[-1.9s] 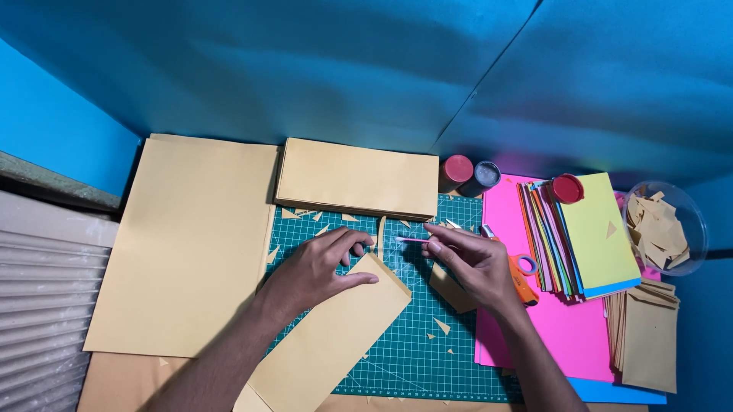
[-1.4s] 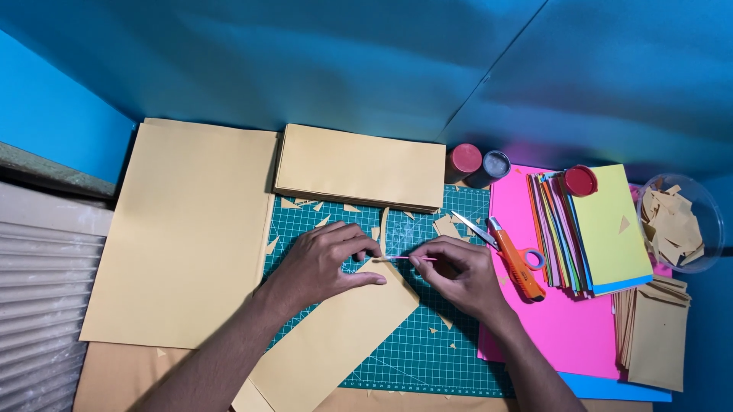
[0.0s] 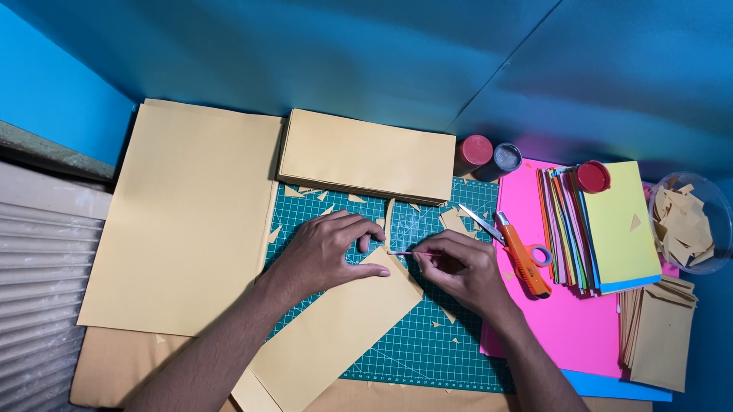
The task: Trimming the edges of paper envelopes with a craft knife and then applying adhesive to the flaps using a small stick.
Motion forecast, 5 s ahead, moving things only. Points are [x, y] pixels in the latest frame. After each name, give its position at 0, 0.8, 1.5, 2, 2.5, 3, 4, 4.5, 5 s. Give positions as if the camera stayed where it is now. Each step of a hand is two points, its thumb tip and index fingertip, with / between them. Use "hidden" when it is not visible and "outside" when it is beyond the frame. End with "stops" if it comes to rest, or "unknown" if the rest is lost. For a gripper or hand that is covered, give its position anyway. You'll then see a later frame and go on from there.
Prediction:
small pink glue applicator stick: [412, 253] [416, 255] [419, 259] [421, 261] [421, 265] [425, 264] [429, 269] [437, 282] [438, 280]
right hand: [414, 254]/[412, 250] [424, 256]/[420, 251] [422, 259]/[419, 254] [426, 262]/[422, 257] [425, 266]/[424, 259] [430, 266]/[427, 260] [436, 271]/[430, 267] [444, 283]/[437, 280] [443, 281]/[441, 279]

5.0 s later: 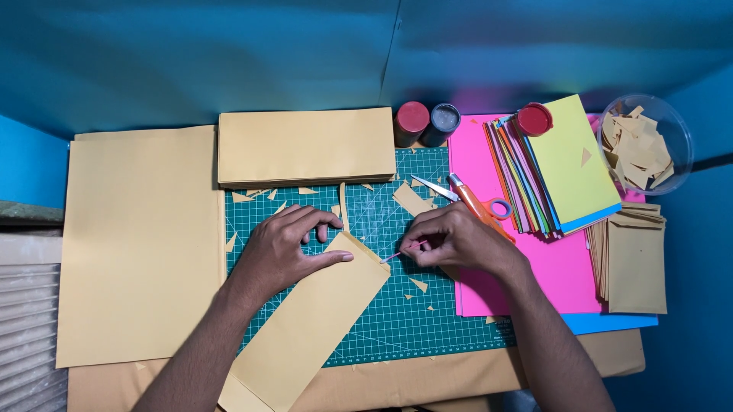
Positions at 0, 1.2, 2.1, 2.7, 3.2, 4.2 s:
small pink glue applicator stick: [399, 254] [393, 249] [379, 241] [370, 234] [362, 230] [376, 237]
right hand: [404, 253]/[401, 252] [396, 247]/[394, 247] [385, 240]/[381, 235] [373, 234]/[368, 228] [367, 230]/[362, 223] [375, 236]/[372, 232]

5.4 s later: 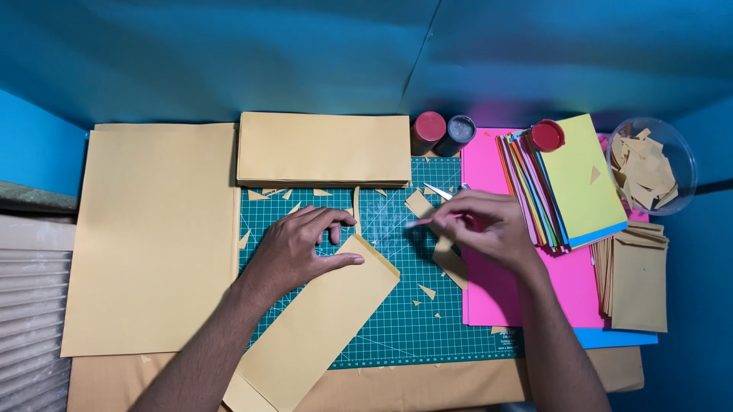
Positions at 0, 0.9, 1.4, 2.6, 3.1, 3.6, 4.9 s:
long tan paper envelope: [313, 326] [325, 322] [341, 325] [342, 329] stops
small pink glue applicator stick: [426, 221] [475, 140] stops
left hand: [359, 258]/[351, 222] [356, 247]/[351, 214] [355, 247]/[355, 231] [353, 259]/[374, 246] [355, 259]/[374, 249] [346, 263]/[371, 239] [333, 268]/[365, 239]
right hand: [438, 219]/[433, 219] [382, 252]/[398, 222] [376, 265]/[381, 230] [386, 264]/[393, 242] [385, 267]/[387, 248] [382, 272]/[387, 247] [391, 279]/[374, 250]

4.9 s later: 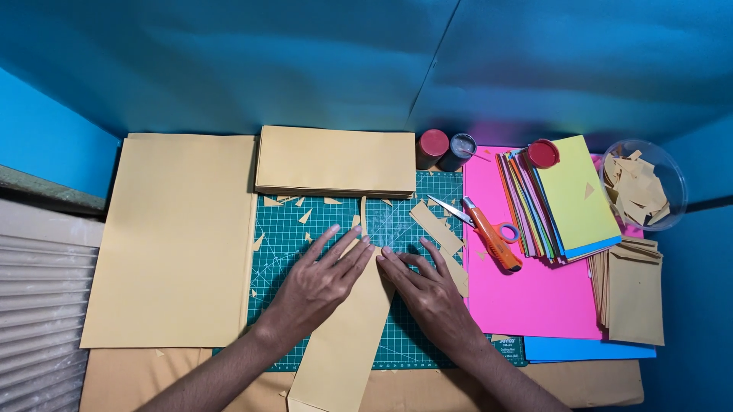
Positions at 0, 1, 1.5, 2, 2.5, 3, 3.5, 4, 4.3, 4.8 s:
left hand: [341, 272]/[373, 244] [332, 272]/[377, 241] [335, 276]/[381, 245] [336, 275]/[365, 239] [339, 276]/[366, 238] [341, 277]/[365, 239] [335, 276]/[363, 239] [333, 276]/[373, 245] [368, 285]/[371, 235] [370, 292]/[361, 249]
right hand: [396, 285]/[381, 255] [399, 280]/[385, 254] [399, 284]/[391, 255] [398, 286]/[391, 257] [399, 283]/[392, 256] [412, 289]/[387, 261] [413, 300]/[398, 268] [416, 285]/[404, 260] [412, 278]/[404, 258] [390, 282]/[392, 249]

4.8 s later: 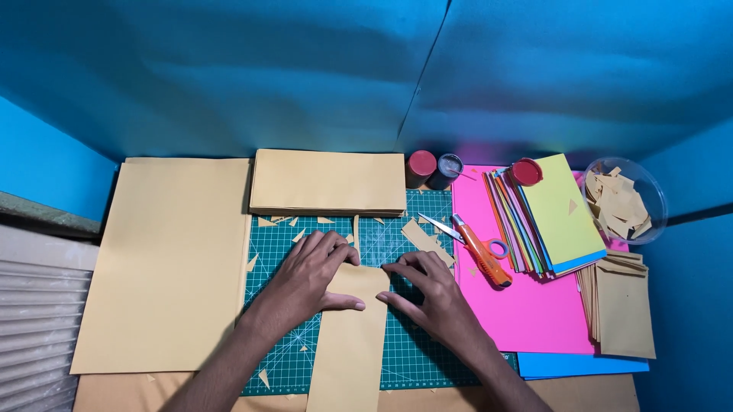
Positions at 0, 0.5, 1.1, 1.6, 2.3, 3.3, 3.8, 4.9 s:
long tan paper envelope: [349, 343] [353, 340] [357, 340] [368, 335] [368, 316] [356, 313] [347, 316] [354, 314]
tan paper offcut strips: [429, 244] [429, 244] [429, 244] [429, 244] [429, 244] [429, 244] [429, 244] [418, 264]
left hand: [364, 310]/[354, 267] [360, 276]/[359, 258] [364, 262]/[367, 260] [347, 256]/[352, 252] [330, 240]/[332, 233] [370, 274]/[354, 278] [370, 285]/[352, 282] [362, 281]/[356, 280]
right hand: [383, 300]/[385, 266] [379, 268]/[380, 268] [378, 263]/[373, 262] [396, 255]/[392, 256] [412, 239]/[400, 228] [375, 293]/[373, 259] [369, 305]/[360, 264] [428, 289]/[426, 254]

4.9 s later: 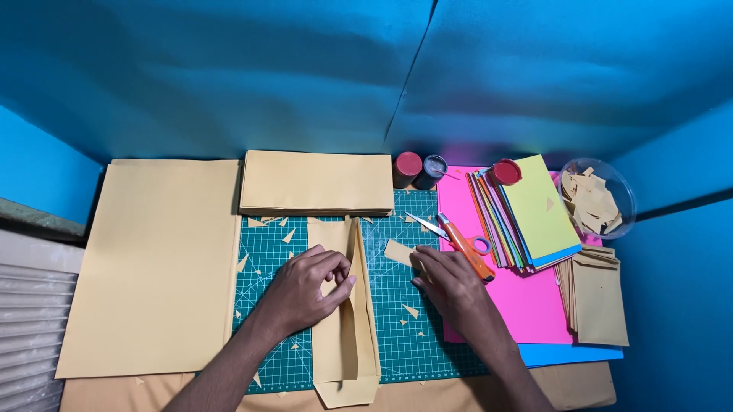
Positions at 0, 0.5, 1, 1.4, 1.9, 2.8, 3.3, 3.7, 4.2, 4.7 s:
tan paper offcut strips: [407, 256] [413, 270] [413, 267] [403, 264] [435, 262] hidden hidden hidden hidden hidden
scissors with pink and blue handles: [449, 237] [449, 237] [449, 237] [449, 237] [449, 237] [449, 237] [449, 234] [455, 232] [454, 222] [451, 218]
right hand: [416, 286]/[414, 252] [416, 277]/[408, 262] [423, 267]/[422, 260] [397, 290]/[402, 261] [425, 277]/[428, 259] [606, 189]/[622, 177] [452, 247]/[465, 229] [455, 243]/[469, 224] [447, 223]/[462, 204] [450, 171]/[450, 160]

